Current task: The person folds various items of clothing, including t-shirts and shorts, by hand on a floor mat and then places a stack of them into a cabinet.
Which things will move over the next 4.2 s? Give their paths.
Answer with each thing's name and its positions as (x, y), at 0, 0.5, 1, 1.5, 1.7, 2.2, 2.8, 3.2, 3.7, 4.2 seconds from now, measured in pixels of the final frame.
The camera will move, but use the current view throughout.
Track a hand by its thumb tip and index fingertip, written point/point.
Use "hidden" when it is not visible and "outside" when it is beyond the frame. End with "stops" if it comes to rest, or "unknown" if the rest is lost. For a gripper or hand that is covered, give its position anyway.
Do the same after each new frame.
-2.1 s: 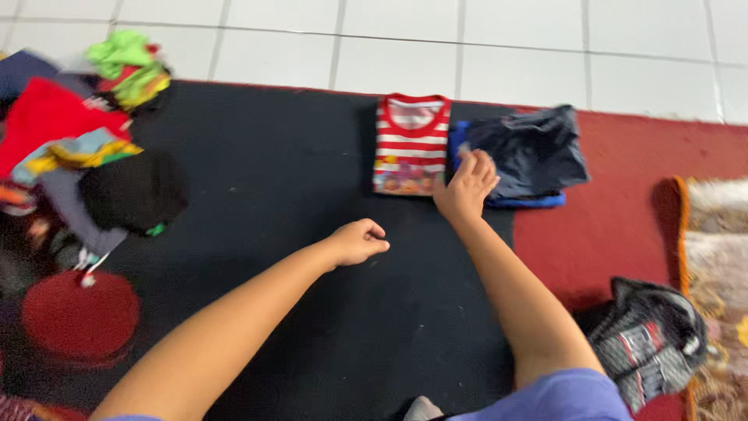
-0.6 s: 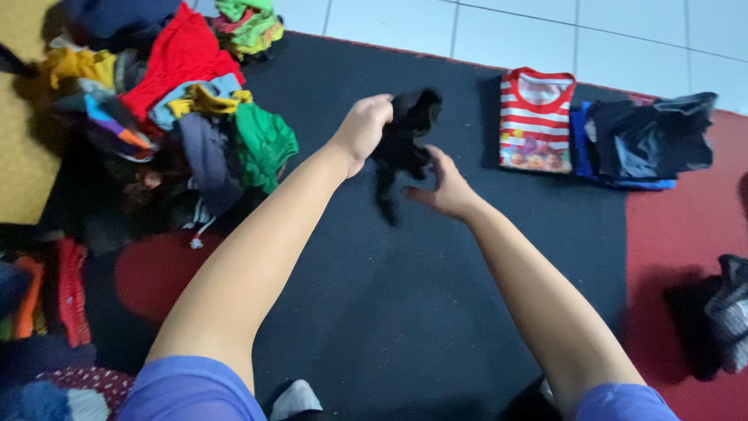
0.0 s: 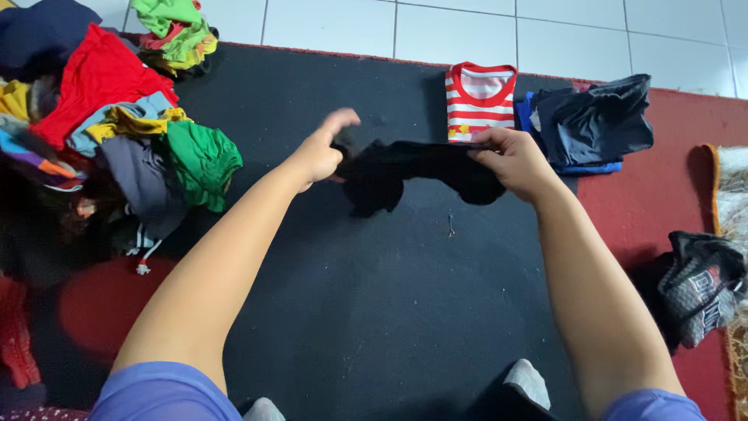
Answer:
black shorts: (409, 167) (474, 205) (434, 158) (409, 164) (399, 210) (404, 173) (398, 174) (402, 171) (403, 174) (430, 188)
left hand: (338, 159)/(353, 127) (409, 216)/(437, 154) (398, 158)/(402, 143) (352, 187)/(370, 187) (350, 257)/(364, 253) (361, 192)/(349, 185) (357, 205)/(357, 205) (379, 155)/(380, 163) (376, 181)/(356, 167) (422, 178)/(415, 177)
right hand: (471, 156)/(469, 150) (469, 200)/(459, 196) (490, 132)/(485, 133) (479, 225)/(470, 205) (493, 265)/(477, 260) (453, 149)/(454, 125) (370, 259)/(382, 205) (411, 202)/(417, 193) (398, 235)/(401, 230) (447, 187)/(420, 202)

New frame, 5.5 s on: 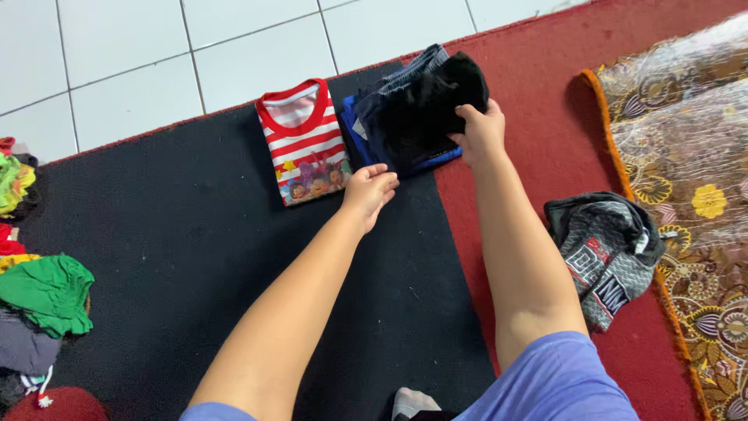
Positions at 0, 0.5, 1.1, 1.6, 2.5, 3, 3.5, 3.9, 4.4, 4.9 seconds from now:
black shorts: (435, 105) (447, 94) (437, 95) (432, 86) (423, 90) stops
colorful printed t-shirt: outside outside outside outside outside outside outside outside (21, 283) (186, 251)
left hand: (394, 173)/(389, 166) (385, 184)/(383, 180) (384, 176)/(383, 171) (381, 189)/(379, 184) (181, 302)/(183, 287) (70, 339)/(66, 328) outside outside outside (54, 223)/(79, 221)
right hand: (459, 107)/(469, 92) (419, 105)/(433, 106) (419, 97)/(424, 89) (381, 119)/(411, 61) (225, 258)/(221, 236) (142, 309)/(137, 291) (62, 327)/(58, 312) (91, 316)/(86, 300) (152, 295)/(148, 248) (311, 238)/(311, 217)

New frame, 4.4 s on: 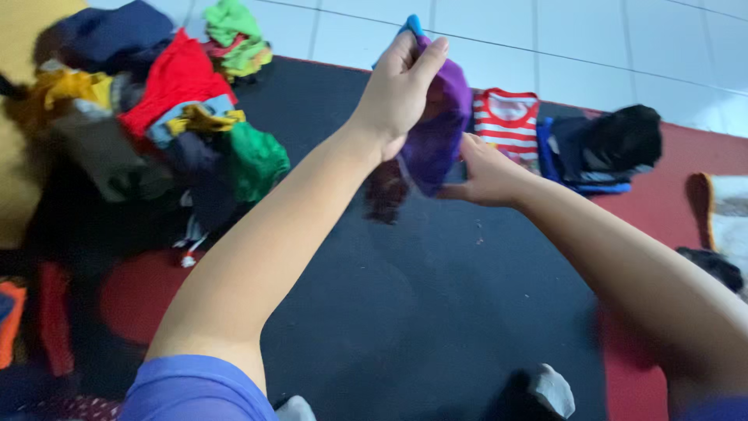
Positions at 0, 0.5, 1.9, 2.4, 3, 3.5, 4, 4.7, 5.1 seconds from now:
colorful printed t-shirt: (430, 126) (448, 170) (404, 172) (396, 176) (399, 184) (404, 187) (398, 206) (403, 204) (395, 209)
left hand: (443, 39)/(445, 56) (358, 101)/(368, 109) (342, 244)/(335, 244) (321, 237)/(316, 231) (325, 149)/(316, 149) (329, 214)/(316, 207) (311, 260)/(299, 248) (335, 192)/(330, 173) (339, 194)/(334, 187)
right hand: (431, 191)/(437, 153) (522, 207)/(521, 191) (472, 214)/(496, 210) (482, 234)/(484, 213) (495, 200)/(483, 212) (472, 227)/(481, 224) (485, 261)/(487, 253) (376, 222)/(375, 204) (367, 200)/(369, 194)

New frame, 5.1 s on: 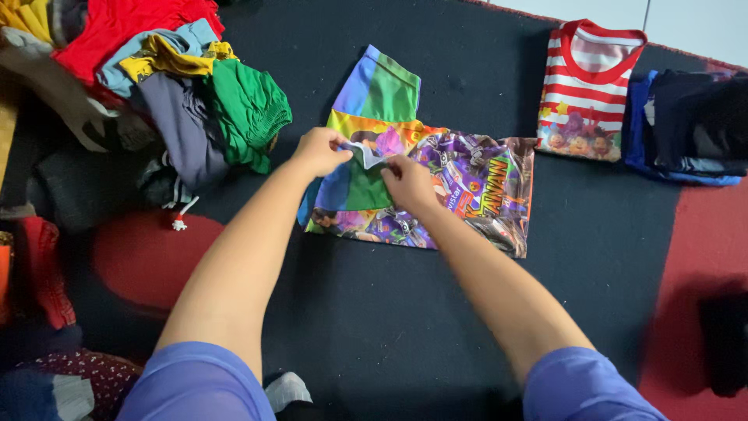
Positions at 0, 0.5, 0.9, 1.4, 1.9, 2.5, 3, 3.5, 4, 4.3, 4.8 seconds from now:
colorful printed t-shirt: (415, 185) (417, 187) (419, 187) (412, 200) (422, 196) (384, 199) (364, 185) (366, 180) (529, 199) (578, 237) (659, 68)
left hand: (351, 157)/(346, 148) (355, 112)/(347, 86) (366, 113)/(345, 90) (329, 169)/(334, 151) (346, 203)/(348, 179) (371, 143)/(385, 164) (322, 160)/(297, 139) (382, 183)/(408, 211) (532, 182)/(534, 173) (571, 211)/(560, 215) (587, 96)/(564, 92)
right hand: (382, 172)/(385, 164) (508, 146)/(508, 123) (514, 164)/(522, 158) (529, 199)/(524, 191) (499, 201)/(547, 190) (430, 185)/(434, 179) (416, 192)/(441, 177) (401, 178)/(398, 172) (614, 185)/(559, 189) (604, 221)/(600, 206) (648, 126)/(661, 106)

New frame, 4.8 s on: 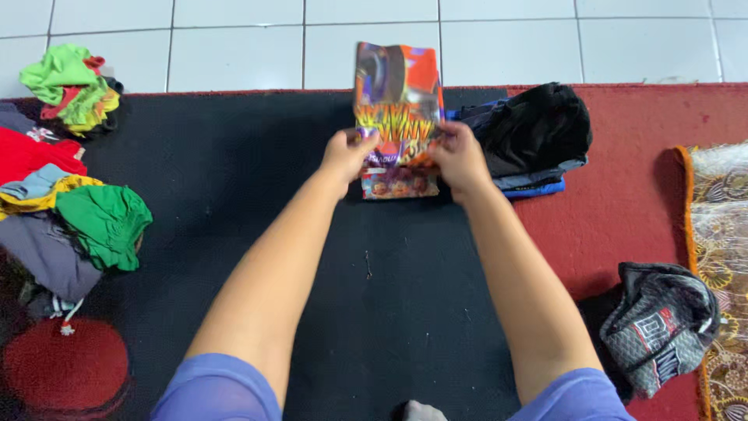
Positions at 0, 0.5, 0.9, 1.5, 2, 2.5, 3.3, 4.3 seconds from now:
colorful printed t-shirt: (399, 108) (404, 121) (397, 130) (367, 142) stops
green shorts: (105, 223) (105, 223) (105, 223) (105, 223) (105, 223) (119, 193) (212, 215) (249, 221)
left hand: (375, 137)/(367, 136) (374, 165)/(371, 165) (363, 191)/(355, 187) (201, 274)/(198, 261) (145, 244)/(146, 238) (144, 204)/(146, 201) (219, 178)/(201, 155) (193, 242)/(185, 221)
right hand: (430, 148)/(439, 128) (424, 166)/(433, 153) (420, 169)/(440, 148) (276, 245)/(269, 224) (230, 244)/(224, 230) (254, 268)/(257, 251) (271, 219)/(246, 205) (300, 301)/(299, 280)

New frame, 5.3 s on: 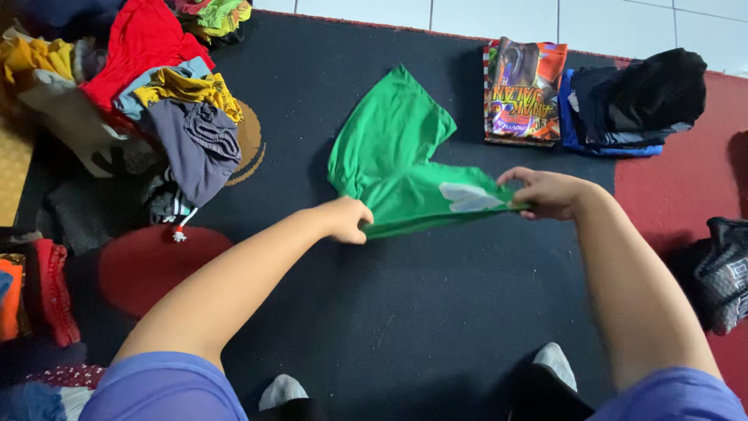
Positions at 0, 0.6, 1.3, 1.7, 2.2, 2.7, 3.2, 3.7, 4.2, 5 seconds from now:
green shorts: (403, 164) (388, 149) (404, 141) (392, 179) (398, 173) (443, 169) (607, 167) (639, 104) (643, 108) (662, 92)
left hand: (360, 239)/(368, 224) (339, 179)/(327, 175) (360, 173)/(360, 142) (361, 210)/(356, 197) (368, 175)/(350, 181) (427, 167)/(424, 165) (579, 178)/(567, 150) (600, 167)/(575, 134) (588, 165)/(580, 145) (556, 174)/(548, 160)
right hand: (513, 208)/(498, 189) (424, 135)/(434, 114) (378, 202)/(375, 175) (404, 206)/(391, 192) (403, 212)/(421, 233) (471, 162)/(469, 162) (646, 155)/(640, 152) (667, 111)/(700, 91) (638, 109)/(656, 91) (614, 107)/(654, 74)

